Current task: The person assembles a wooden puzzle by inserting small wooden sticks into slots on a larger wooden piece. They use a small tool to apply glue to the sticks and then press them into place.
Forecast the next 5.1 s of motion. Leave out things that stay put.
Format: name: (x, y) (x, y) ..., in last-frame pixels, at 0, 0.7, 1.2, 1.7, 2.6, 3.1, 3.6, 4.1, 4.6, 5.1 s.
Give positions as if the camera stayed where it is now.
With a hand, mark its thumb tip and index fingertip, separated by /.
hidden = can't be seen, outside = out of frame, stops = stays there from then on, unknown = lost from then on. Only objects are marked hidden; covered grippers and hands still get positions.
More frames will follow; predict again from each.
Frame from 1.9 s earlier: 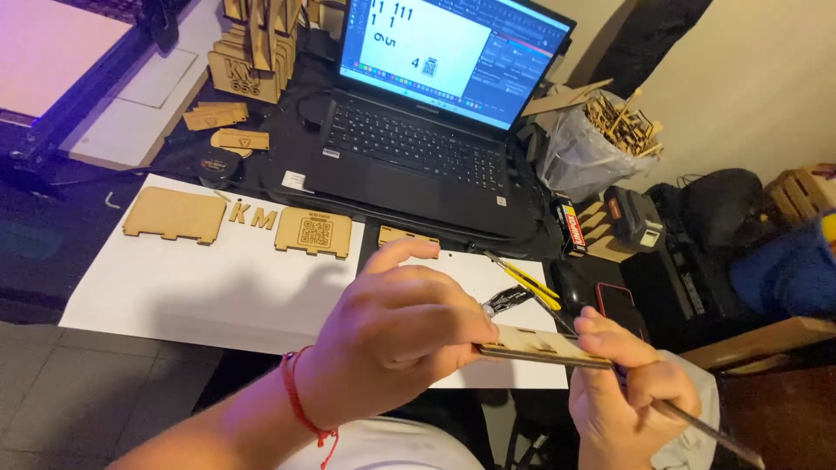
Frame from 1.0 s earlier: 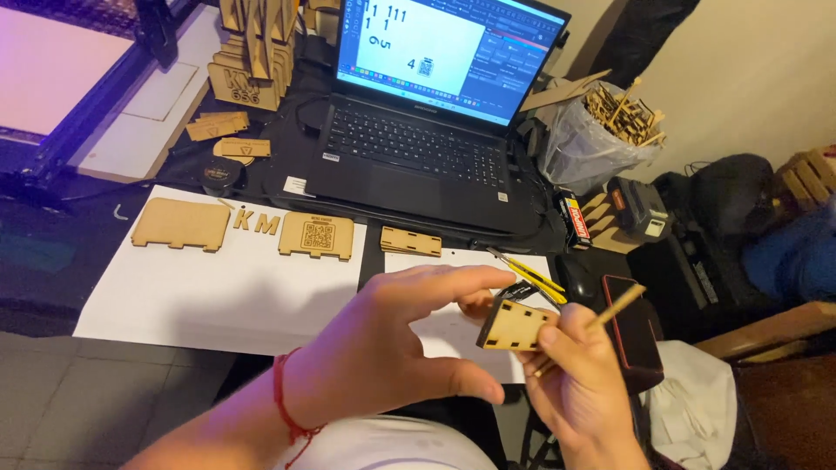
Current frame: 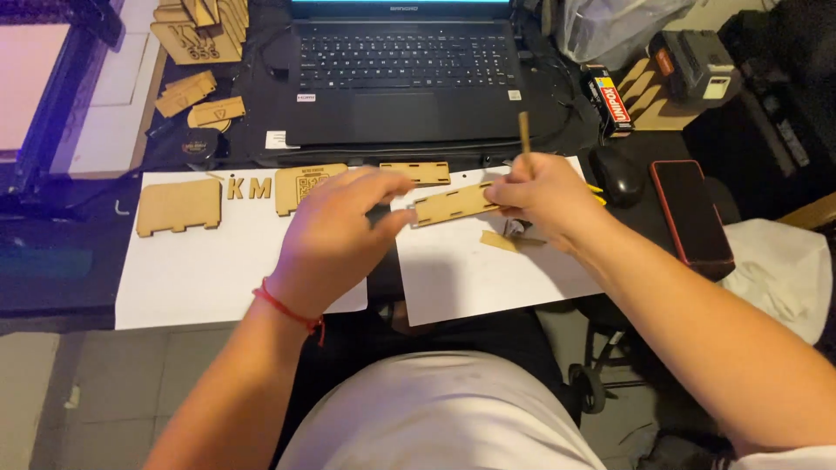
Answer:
thin wooden applicator stick: (526, 150) (501, 165) (520, 234) (550, 284) (558, 260) (545, 260) (539, 266) (532, 262) stops
black glue tube: (515, 228) (515, 228) (515, 228) (515, 228) (515, 228) (515, 228) (515, 228) (545, 214) stops
left hand: (410, 213)/(409, 189) (248, 214)/(259, 243) (345, 258)/(331, 273) (374, 238)/(368, 239) (389, 252)/(392, 256) (409, 248)/(405, 252) (517, 213)/(510, 215) (543, 219)/(535, 221) stops
right hand: (489, 193)/(529, 187) (492, 196)/(518, 197) (552, 242)/(548, 265) (555, 287)/(545, 299) (565, 270)/(554, 252) (556, 269)/(546, 258) (546, 277)/(543, 267) (545, 276)/(540, 268) (540, 272)/(537, 264) (535, 272)/(532, 264)

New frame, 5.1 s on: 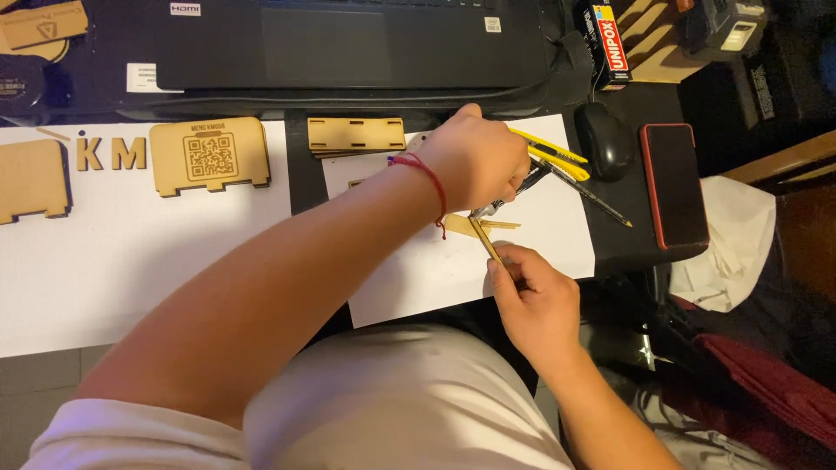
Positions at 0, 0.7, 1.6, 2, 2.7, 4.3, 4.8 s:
thin wooden applicator stick: (490, 247) (489, 246) (490, 246) (514, 245) hidden (613, 403) (684, 397)
wooden QR code plaque: (209, 155) (209, 155) (209, 155) (209, 155) (209, 155) (199, 153) (311, 382)
left hand: (510, 198)/(501, 198) (511, 198)/(503, 197) (511, 199)/(505, 200) (519, 190)/(507, 195) (172, 121)/(171, 101) (210, 204)/(177, 147) (311, 406)/(330, 341)
right hand: (498, 263)/(495, 254) (498, 261)/(496, 253) (498, 261)/(500, 252) (523, 262)/(524, 251) (691, 214)/(692, 191) (637, 418)/(621, 422) (703, 460)/outside

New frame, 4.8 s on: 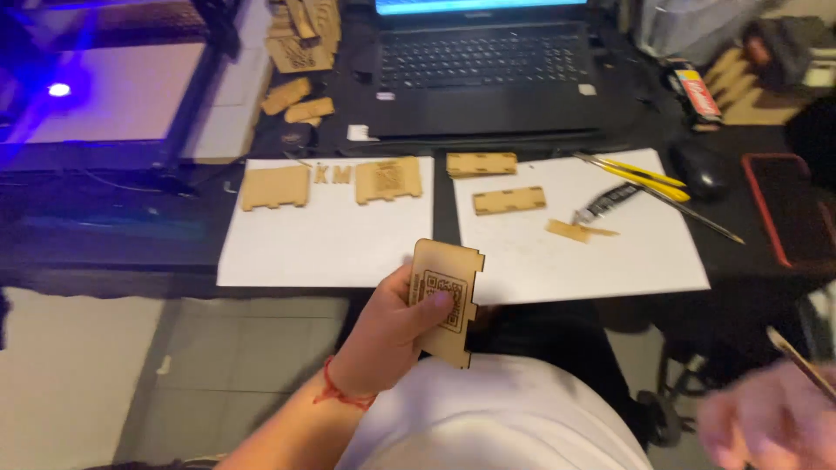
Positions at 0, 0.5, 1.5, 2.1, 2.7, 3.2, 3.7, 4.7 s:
thin wooden applicator stick: (807, 368) outside outside outside outside outside outside outside
wooden QR code plaque: (444, 302) (542, 373) (568, 408) (574, 422) (577, 421) (572, 407) (579, 410) (584, 419)
left hand: (448, 300)/(459, 279) (553, 392)/(563, 351) (584, 437)/(594, 387) (590, 449)/(606, 400) (594, 450)/(609, 402) (589, 433)/(603, 381) (596, 439)/(607, 385) (597, 435)/(616, 395)

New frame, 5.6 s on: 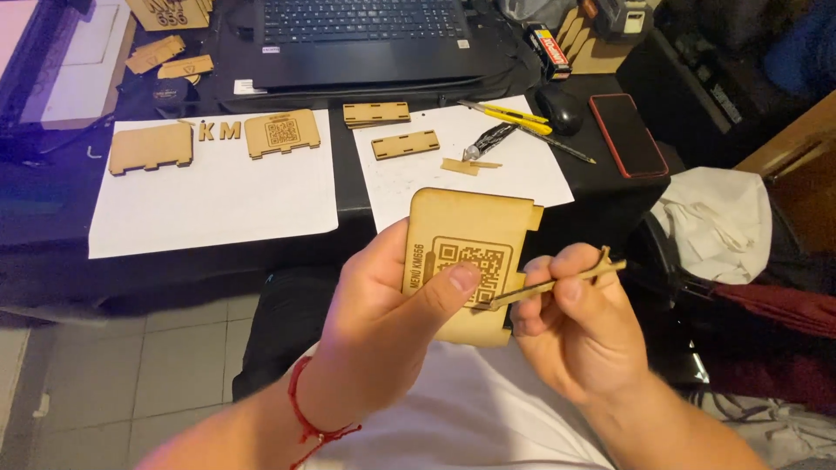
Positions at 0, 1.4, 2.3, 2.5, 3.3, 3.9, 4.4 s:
thin wooden applicator stick: (551, 285) (584, 306) (526, 179) (516, 191) (495, 186) stops
wooden QR code plaque: (466, 266) (463, 279) (444, 88) (484, 80) (528, 120) (518, 102) (514, 129)
left hand: (471, 276)/(484, 238) (462, 273)/(479, 250) (448, 80)/(453, 77) (489, 72)/(492, 74) (532, 114)/(536, 119) (524, 101)/(526, 103) (519, 125)/(512, 132)
right hand: (563, 287)/(559, 270) (587, 324)/(586, 309) (524, 179)/(514, 173) (508, 190)/(503, 183) (487, 188)/(487, 177) stops

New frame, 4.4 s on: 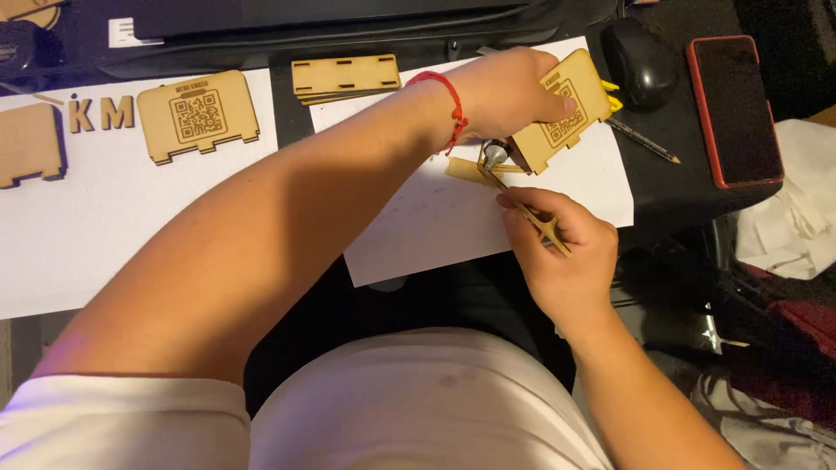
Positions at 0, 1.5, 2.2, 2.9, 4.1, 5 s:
thin wooden applicator stick: (526, 213) (543, 200) (541, 204) (540, 210) (530, 229) (534, 222)
wooden QR code plaque: (562, 111) (556, 108) (556, 110) (555, 108) hidden outside
black glue tube: (499, 149) hidden hidden (495, 150) (518, 116) (512, 128)
left hand: (572, 106)/(558, 113) (565, 102)/(537, 111) (563, 105)/(544, 111) (564, 101)/(547, 108) (512, 58)/(506, 80) (543, 99)/(555, 10)
right hand: (514, 210)/(509, 198) (536, 203)/(532, 190) (534, 207)/(530, 191) (535, 212)/(531, 195) (527, 236)/(518, 221) (531, 227)/(523, 215)

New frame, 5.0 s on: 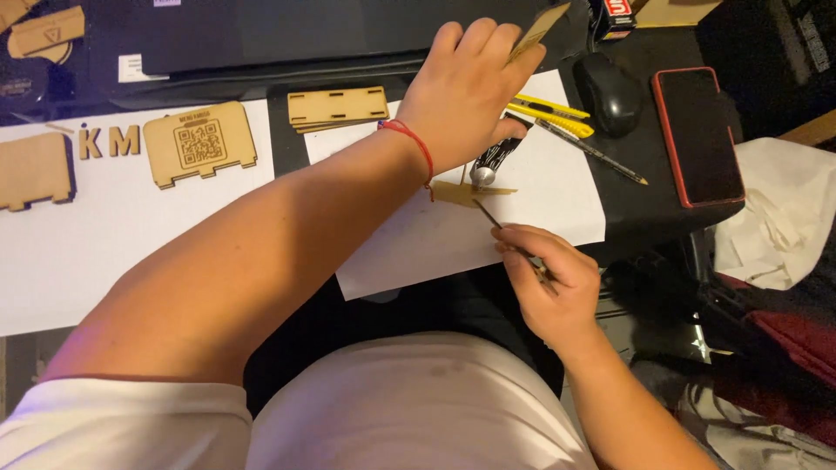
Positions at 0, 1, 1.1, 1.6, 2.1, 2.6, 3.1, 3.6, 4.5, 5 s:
thin wooden applicator stick: (515, 243) (516, 240) (515, 245) (513, 251) (510, 250) (510, 251) (511, 243) (516, 246) (578, 249) (604, 192)
wooden QR code plaque: (538, 31) (553, 33) (551, 32) (550, 16) (552, 16) (543, 19) (531, 7) (441, 69) (372, 218) (369, 225)
left hand: (523, 128)/(531, 50) (521, 132)/(531, 53) (521, 132)/(530, 52) (523, 131)/(529, 52) (523, 131)/(531, 51) (523, 129)/(527, 48) (522, 112)/(527, 44) (429, 72)/outside (360, 201)/(371, 200) (511, 140)/(503, 144)
right hand: (512, 247)/(504, 236) (512, 223)/(485, 168) (512, 229)/(483, 169) (506, 236)/(479, 169) (504, 236)/(478, 169) (504, 237)/(478, 167) (508, 231)/(479, 170) (521, 233)/(486, 167) (586, 235)/(557, 183) (654, 203)/(620, 167)

